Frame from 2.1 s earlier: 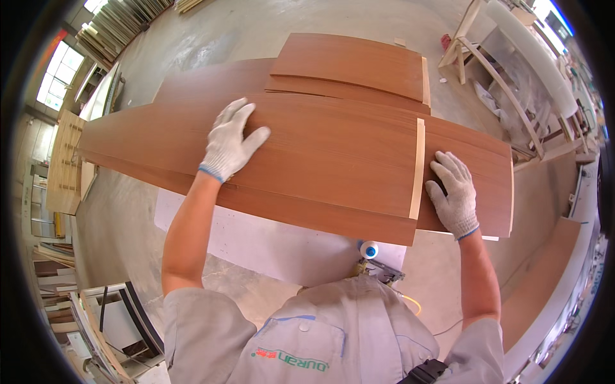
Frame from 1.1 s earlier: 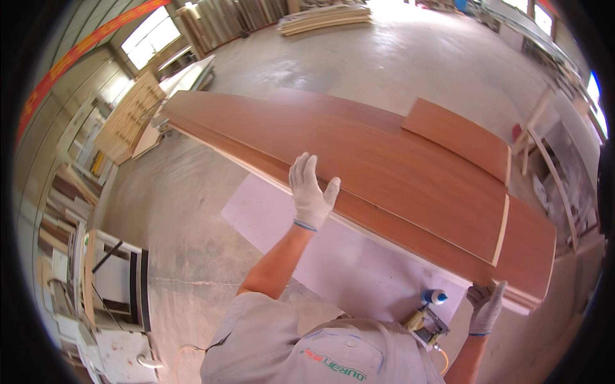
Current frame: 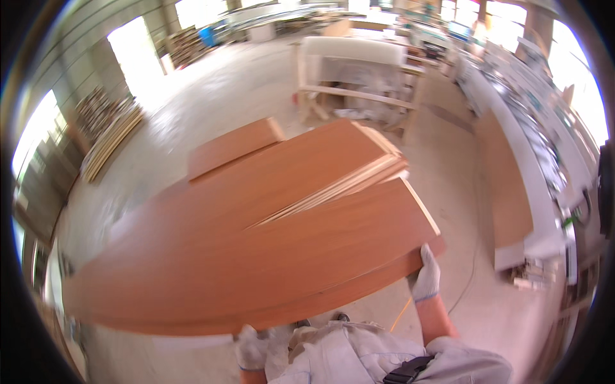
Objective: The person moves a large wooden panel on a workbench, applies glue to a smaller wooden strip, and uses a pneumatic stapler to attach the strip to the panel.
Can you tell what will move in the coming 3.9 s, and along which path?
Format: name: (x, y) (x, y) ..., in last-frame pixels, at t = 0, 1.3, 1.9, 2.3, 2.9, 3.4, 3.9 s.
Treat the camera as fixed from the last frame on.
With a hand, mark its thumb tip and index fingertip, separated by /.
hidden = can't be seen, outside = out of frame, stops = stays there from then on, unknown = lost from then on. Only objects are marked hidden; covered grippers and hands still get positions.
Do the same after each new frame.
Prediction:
long brown wooden panel: (264, 274) (374, 352) (441, 307) (482, 248) (532, 229) (520, 208) (523, 173)
left hand: (248, 325)/(249, 315) (206, 305)/(216, 308) (485, 255)/(502, 257) (528, 224)/(537, 226) (540, 240)/(547, 241) (535, 195)/(543, 200) (510, 185)/(512, 199)
right hand: (424, 248)/(415, 242) (479, 319)/(477, 321) (487, 382)/(484, 383) outside unknown

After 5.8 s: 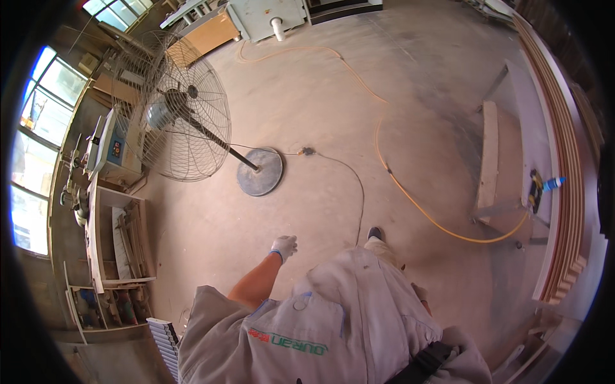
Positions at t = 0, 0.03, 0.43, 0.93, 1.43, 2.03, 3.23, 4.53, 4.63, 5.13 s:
long brown wooden panel: (577, 163) (577, 163) (577, 163) (577, 163) (577, 163) (577, 163) (577, 163) (582, 179) (581, 176) (579, 163)
blue and white glue bottle: (553, 183) (553, 183) (553, 183) (553, 183) (553, 183) (553, 183) (553, 183) (557, 170) stops
left hand: (294, 237)/(295, 242) (294, 240)/(295, 245) (295, 197)/(293, 203) (302, 143)/(301, 149) (287, 163)/(287, 166) (297, 158)/(297, 159) (474, 109)/(471, 111) (533, 175)/(536, 163) (528, 166)/(533, 156) (563, 114)/(557, 101)
right hand: (410, 288)/(410, 292) (409, 284)/(409, 289) (437, 197)/(434, 204) (390, 168)/(386, 176) (402, 130)/(405, 133) (386, 253)/(383, 258) (492, 199)/(489, 210) (578, 267)/(575, 281) (578, 265)/(576, 279) (579, 213)/(584, 225)

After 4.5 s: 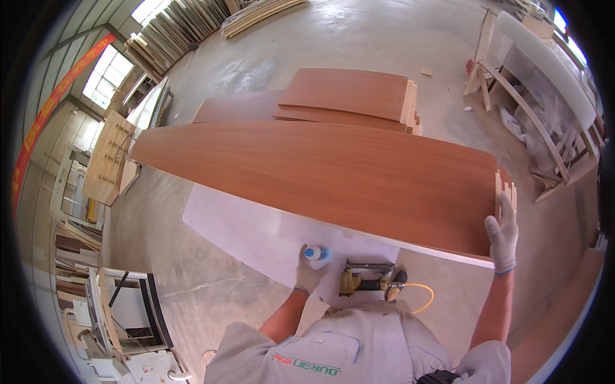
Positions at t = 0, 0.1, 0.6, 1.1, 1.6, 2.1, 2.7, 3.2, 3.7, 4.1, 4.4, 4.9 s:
long brown wooden panel: (322, 173) (318, 172) (293, 171) (266, 165) (282, 160) stops
short brown wooden panel: (348, 94) (348, 94) (348, 94) (348, 94) (353, 96) (370, 70) (474, 221) (459, 212) (462, 205) (461, 204) (450, 202) (453, 202)
left hand: (325, 265)/(306, 246) (314, 274)/(297, 253) (223, 176)/(208, 180) (239, 149)/(221, 141) (294, 99)/(282, 108) (295, 55)/(290, 71) (466, 126)/(443, 123) (404, 305)/(436, 258) (436, 297)/(448, 251) (380, 257)/(397, 225) (361, 249)/(377, 217) (358, 246)/(367, 218)
right hand: (488, 219)/(502, 196) (484, 220)/(498, 192) (393, 217)/(412, 183) (403, 136)/(409, 132) (400, 125)/(410, 132) (435, 103)/(434, 107) (492, 300)/(496, 282) (402, 300)/(405, 288) (533, 173)/(527, 171) (529, 244)/(527, 237) (525, 248)/(525, 240) (529, 250)/(527, 241)

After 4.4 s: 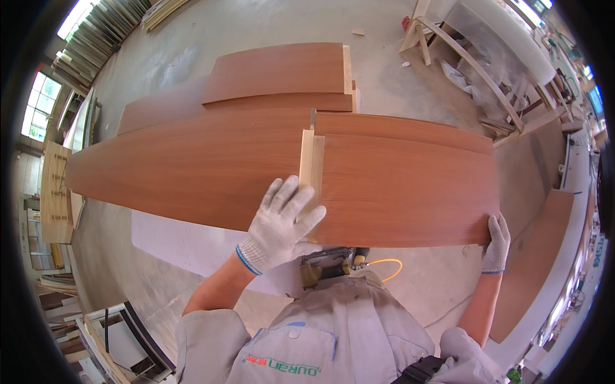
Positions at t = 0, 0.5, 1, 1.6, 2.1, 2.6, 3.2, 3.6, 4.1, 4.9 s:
long brown wooden panel: (197, 168) (197, 168) (197, 168) (197, 168) (197, 168) (197, 168) (197, 168) (197, 162) (195, 158) (218, 175)
short brown wooden panel: (406, 180) (408, 178) (399, 176) (393, 174) (398, 177) (397, 171) (406, 180) (409, 186) (407, 189) (392, 178)
left hand: (313, 248)/(322, 212) (308, 246)/(312, 215) (303, 242)/(308, 213) (305, 239)/(311, 213) (309, 242)/(312, 216) (306, 239)/(310, 218) (294, 139)/(297, 119) (305, 121)/(313, 107) (312, 114)/(315, 106) (321, 108)/(326, 101)
right hand: (494, 215)/(492, 205) (498, 215)/(494, 206) (495, 171)/(504, 162) (385, 121)/(396, 115) (336, 117)/(336, 105) (326, 119)/(324, 109) (468, 155)/(478, 139) (485, 201)/(493, 195) (486, 199)/(494, 194) (329, 240)/(359, 198)

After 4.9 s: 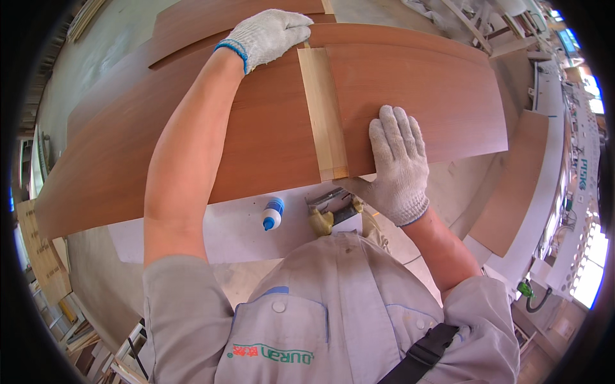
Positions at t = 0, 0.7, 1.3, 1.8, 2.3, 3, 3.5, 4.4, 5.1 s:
long brown wooden panel: (192, 139) (173, 141) (181, 142) (168, 150) (172, 143) (167, 146) (152, 146) (171, 135) (170, 135)
short brown wooden panel: (413, 96) (411, 98) (415, 110) (394, 99) (400, 101) (396, 93) (405, 98) (409, 97) (411, 110)
left hand: (304, 32)/(304, 26) (302, 32)/(301, 25) (307, 21)/(307, 7) (290, 160)/(323, 114) (297, 163)/(326, 136) (312, 157)/(326, 132) (304, 94)/(311, 61) (306, 57)/(301, 26) (318, 59)/(306, 30)
right hand: (346, 180)/(376, 123) (346, 179)/(361, 132) (348, 166)/(364, 123) (349, 152)/(356, 111) (349, 151)/(357, 116) (344, 143)/(351, 113) (345, 156)/(353, 120) (428, 96)/(445, 85) (472, 79)/(495, 86)

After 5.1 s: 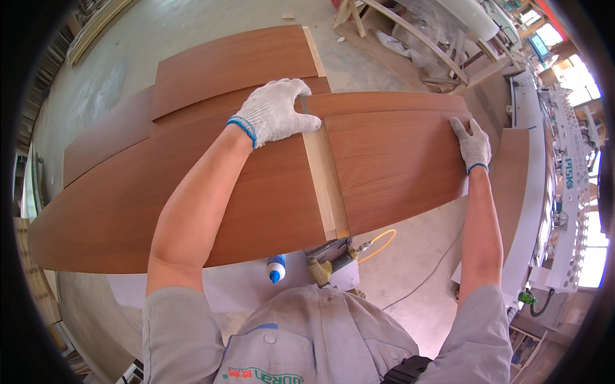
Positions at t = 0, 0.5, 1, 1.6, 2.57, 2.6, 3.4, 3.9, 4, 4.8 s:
long brown wooden panel: (183, 197) (183, 197) (181, 196) (182, 199) (194, 202) stops
left hand: (315, 126)/(302, 94) (315, 125)/(300, 95) (313, 124)/(298, 95) (312, 120)/(297, 93) (305, 110)/(296, 90) (304, 108)/(296, 90) (295, 98)/(300, 74) stops
right hand: (451, 122)/(472, 122) (458, 201)/(478, 157) (454, 198)/(476, 156) (454, 197)/(477, 158) (458, 195)/(477, 157) (458, 195)/(477, 157) (440, 206)/(458, 165) (340, 239)/(360, 206) stops

